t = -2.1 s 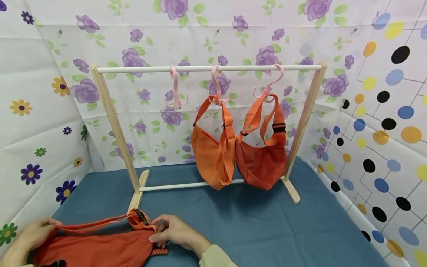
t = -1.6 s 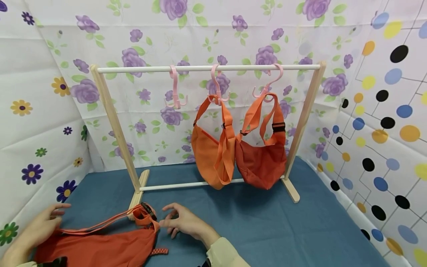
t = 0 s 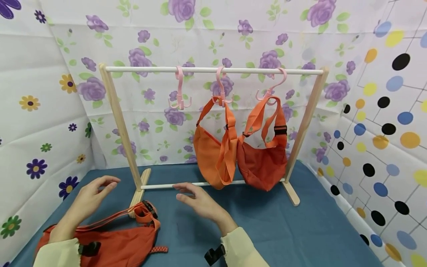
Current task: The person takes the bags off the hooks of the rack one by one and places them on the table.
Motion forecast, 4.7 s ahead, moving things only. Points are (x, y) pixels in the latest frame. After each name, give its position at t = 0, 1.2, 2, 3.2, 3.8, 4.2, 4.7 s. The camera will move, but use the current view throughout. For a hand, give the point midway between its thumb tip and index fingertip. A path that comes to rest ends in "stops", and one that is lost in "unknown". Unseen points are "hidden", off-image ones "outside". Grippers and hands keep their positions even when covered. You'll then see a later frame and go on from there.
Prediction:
left hand: (120, 180) (143, 177) (157, 175) (179, 172) (188, 161) (192, 157) (194, 146)
right hand: (173, 189) (191, 182) (202, 177) (218, 163) (225, 150) (229, 143) (232, 130)

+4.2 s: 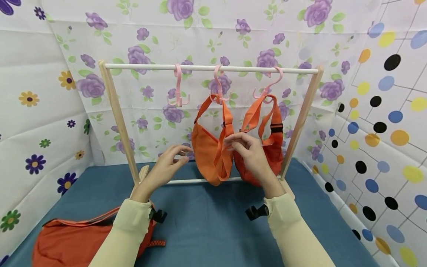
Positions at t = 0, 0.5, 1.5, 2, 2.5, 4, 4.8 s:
light orange crescent shoulder bag: (212, 154) (212, 154) (212, 154) (212, 154) (212, 154) (208, 162) (209, 170)
left hand: (190, 153) (192, 143) (202, 124) (206, 117) (209, 108) (207, 104) (204, 109)
right hand: (226, 140) (229, 128) (233, 103) (232, 83) (220, 67) (211, 70) (210, 69)

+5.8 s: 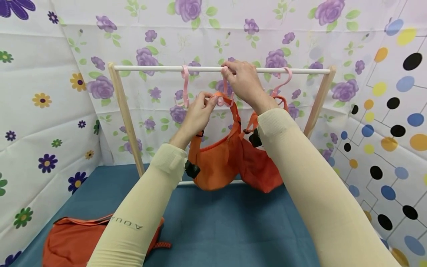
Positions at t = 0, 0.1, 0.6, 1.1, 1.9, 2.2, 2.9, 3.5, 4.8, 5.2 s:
light orange crescent shoulder bag: (216, 166) (216, 167) (218, 159) (221, 164) (212, 168) (207, 172) (203, 176) (201, 179) (202, 182) (203, 183)
left hand: (214, 98) (215, 97) (218, 93) (221, 92) (211, 92) (207, 94) (202, 99) (200, 101) (202, 103) (204, 105)
right hand: (218, 71) (217, 71) (217, 70) (217, 70) (217, 70) (217, 69) (219, 65) (225, 67) (223, 128) (220, 138)

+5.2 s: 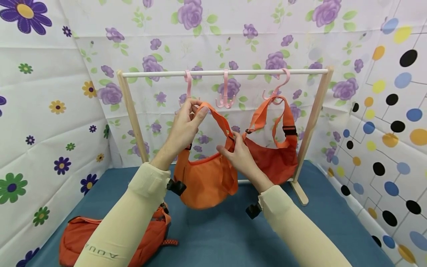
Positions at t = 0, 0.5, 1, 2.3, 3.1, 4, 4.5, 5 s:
light orange crescent shoulder bag: (207, 182) (203, 185) (200, 184) (215, 186) (218, 205) (223, 218) (223, 224) (223, 227)
left hand: (205, 107) (197, 112) (183, 126) (172, 155) (175, 166) (181, 177) (181, 180) (182, 184)
right hand: (222, 138) (225, 148) (225, 141) (251, 141) (257, 165) (261, 179) (260, 184) (260, 189)

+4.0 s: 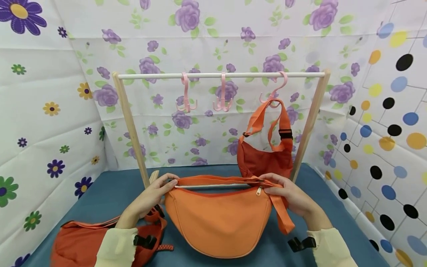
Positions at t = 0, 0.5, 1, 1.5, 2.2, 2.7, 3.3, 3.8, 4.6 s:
light orange crescent shoulder bag: (220, 222) (219, 228) (220, 231) (220, 235) (219, 238) (221, 241) stops
left hand: (177, 180) (177, 183) (179, 187) (180, 190) (181, 195) (182, 200) (184, 207) stops
right hand: (258, 183) (257, 188) (257, 193) (256, 196) (254, 199) (254, 201) (255, 203) (253, 203) (252, 210)

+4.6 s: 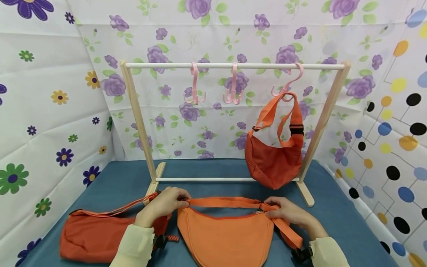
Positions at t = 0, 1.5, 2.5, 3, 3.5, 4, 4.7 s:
left hand: (189, 201) (187, 204) (193, 196) (195, 194) (199, 194) (205, 194) (216, 183)
right hand: (259, 206) (258, 210) (260, 207) (261, 204) (266, 202) (272, 191) (282, 177)

